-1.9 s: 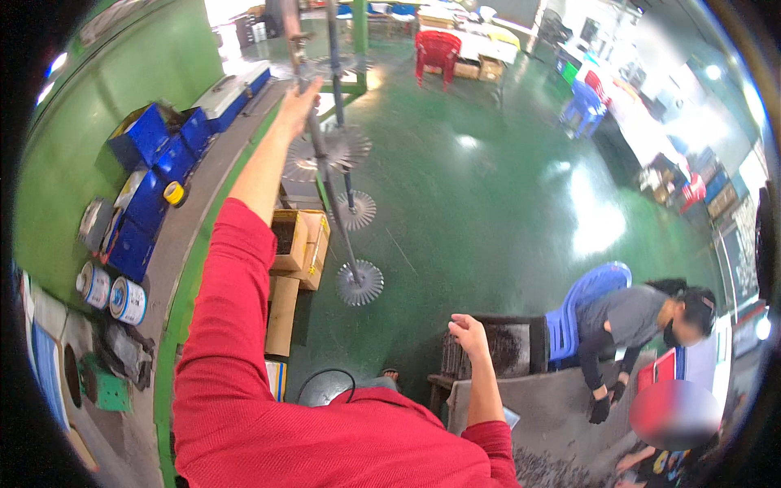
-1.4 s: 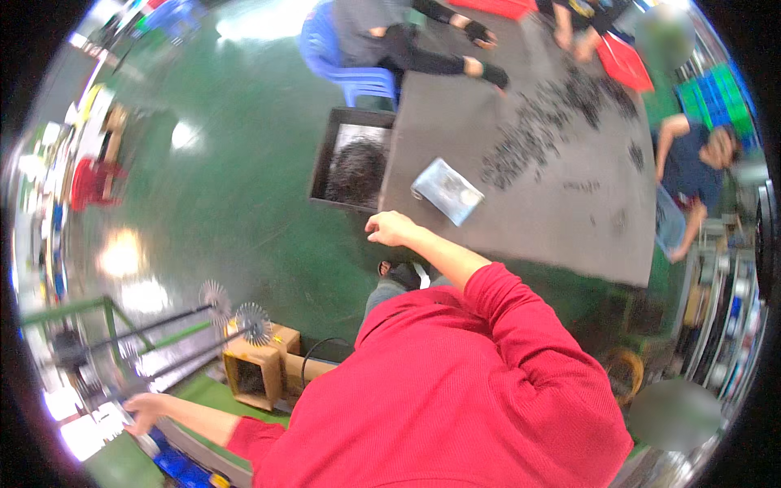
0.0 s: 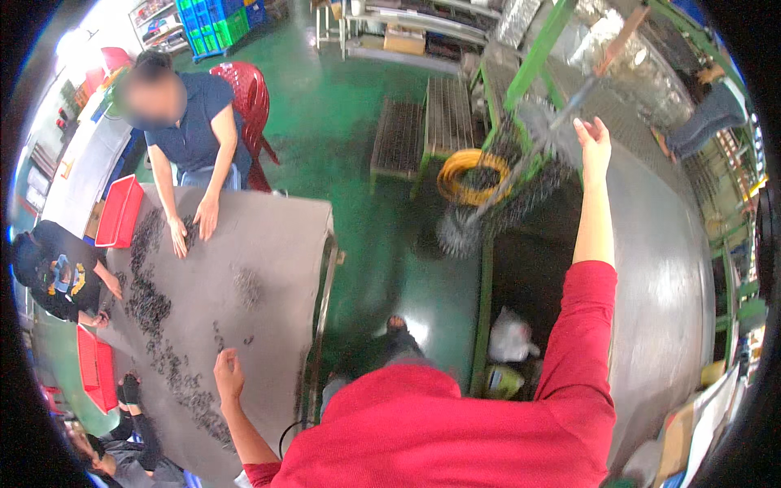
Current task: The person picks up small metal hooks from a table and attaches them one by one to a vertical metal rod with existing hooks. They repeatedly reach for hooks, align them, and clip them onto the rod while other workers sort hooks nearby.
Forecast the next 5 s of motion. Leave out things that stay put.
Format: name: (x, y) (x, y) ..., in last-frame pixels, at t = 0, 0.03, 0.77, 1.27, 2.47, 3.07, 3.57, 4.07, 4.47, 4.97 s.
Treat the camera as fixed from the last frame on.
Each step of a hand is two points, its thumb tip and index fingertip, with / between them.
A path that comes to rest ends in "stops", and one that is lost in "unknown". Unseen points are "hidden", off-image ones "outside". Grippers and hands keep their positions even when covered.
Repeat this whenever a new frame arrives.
metal rod rack with black hooks: (519, 171) (519, 171) (538, 184) (486, 237) (181, 483) outside hidden hidden hidden hidden
left hand: (234, 360)/(233, 353) (238, 358)/(236, 351) (277, 305)/(275, 300) (267, 404)/(265, 401) (292, 479)/(292, 478) outside unknown
right hand: (575, 122)/(592, 119) (577, 113)/(599, 113) (599, 101)/(598, 100) (508, 125)/(505, 114) unknown

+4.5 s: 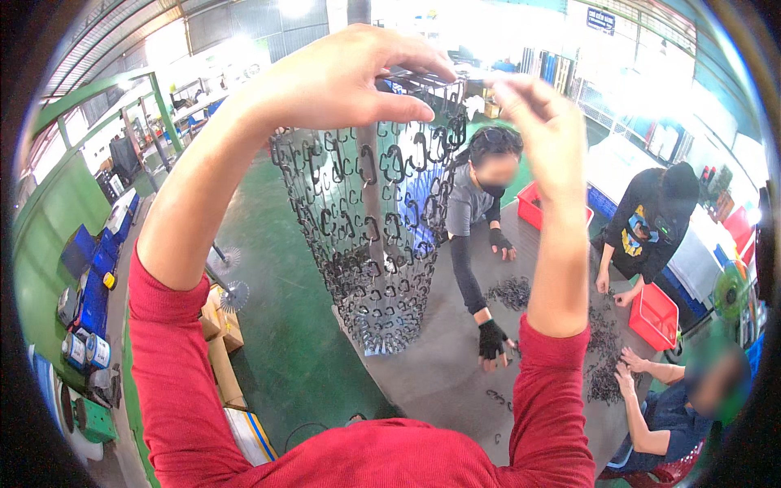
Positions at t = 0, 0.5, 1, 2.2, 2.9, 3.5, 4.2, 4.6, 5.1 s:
metal rod rack with black hooks: (372, 201) (385, 191) (395, 172) (388, 182) (393, 179) (403, 178) (394, 188) (399, 183) (406, 181)
left hand: (417, 109)/(449, 70) (408, 120)/(448, 73) (429, 119)/(458, 75) (431, 119)/(471, 70) (431, 118)/(468, 75) (448, 122)/(480, 76) (449, 113)/(477, 73) (464, 118)/(475, 80) (439, 124)/(478, 79)
right hand: (495, 85)/(492, 74) (456, 103)/(446, 100) (473, 95)/(456, 99) (457, 105)/(456, 101) (472, 101)/(458, 100) (494, 102)/(483, 100) (476, 109)/(477, 105) (477, 111)/(475, 104) (486, 104)/(480, 97)

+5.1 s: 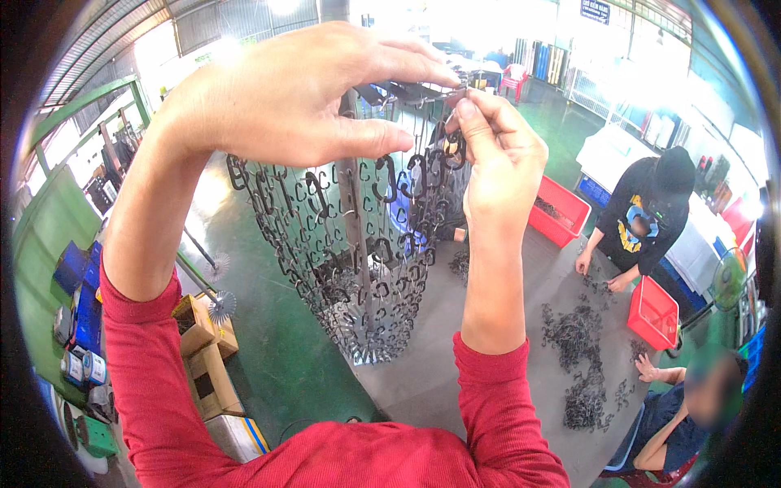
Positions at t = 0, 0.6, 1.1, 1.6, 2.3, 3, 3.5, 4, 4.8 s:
metal rod rack with black hooks: (351, 216) (355, 225) (342, 224) (344, 221) (344, 221) (334, 221) (348, 218) stops
left hand: (391, 140)/(446, 74) (410, 144)/(457, 75) (432, 128)/(435, 62) (387, 135)/(437, 76) (400, 133)/(445, 75) (399, 130)/(429, 71) (403, 132)/(445, 78) (401, 136)/(449, 80) (375, 126)/(431, 79)
right hand: (463, 104)/(454, 96) (507, 117)/(499, 106) (521, 142)/(518, 125) (438, 106)/(422, 102) (486, 105)/(472, 99) (442, 113)/(432, 100) (454, 107)/(441, 96) (462, 110)/(443, 103) (449, 114)/(430, 110)

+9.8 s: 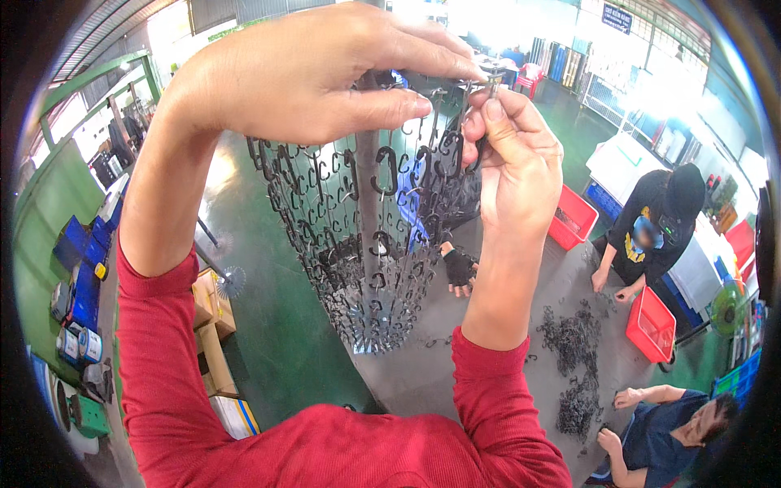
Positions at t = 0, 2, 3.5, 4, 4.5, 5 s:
metal rod rack with black hooks: (369, 205) (358, 204) (352, 204) (344, 205) (345, 195) (358, 198)
left hand: (421, 109)/(478, 70) (412, 112)/(462, 62) (408, 118)/(466, 72) (416, 111)/(439, 49) (401, 110)/(453, 56) (414, 117)/(474, 64)
right hand: (497, 99)/(477, 94) (550, 131)/(535, 122) (479, 103)/(465, 98) (578, 165)/(576, 153) (462, 89)/(441, 84) (489, 91)/(472, 86)

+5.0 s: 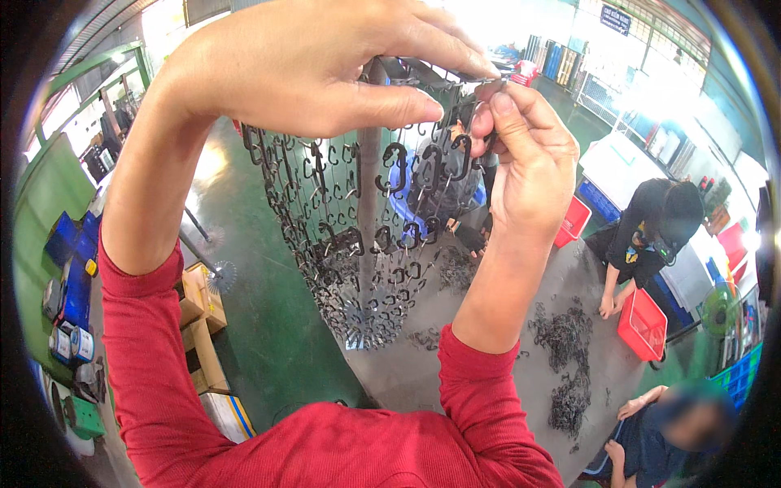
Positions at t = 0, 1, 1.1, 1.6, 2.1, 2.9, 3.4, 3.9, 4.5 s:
metal rod rack with black hooks: (367, 200) (356, 199) (357, 200) (369, 197) (372, 204) (346, 204) (358, 208) (375, 213) (344, 206)
left hand: (431, 117)/(494, 64) (461, 101)/(475, 30) (459, 102)/(472, 36) (424, 129)/(482, 65) (436, 114)/(488, 58) (411, 131)/(464, 66) (434, 135)/(492, 77) (450, 137)/(500, 73) (429, 127)/(458, 50)
right hand: (503, 92)/(485, 86) (556, 161)/(562, 145) (508, 120)/(498, 103) (477, 96)/(457, 90) (574, 143)/(563, 132) (468, 100)/(453, 91) (512, 106)/(493, 101) (572, 144)/(559, 135) (468, 91)/(439, 80)

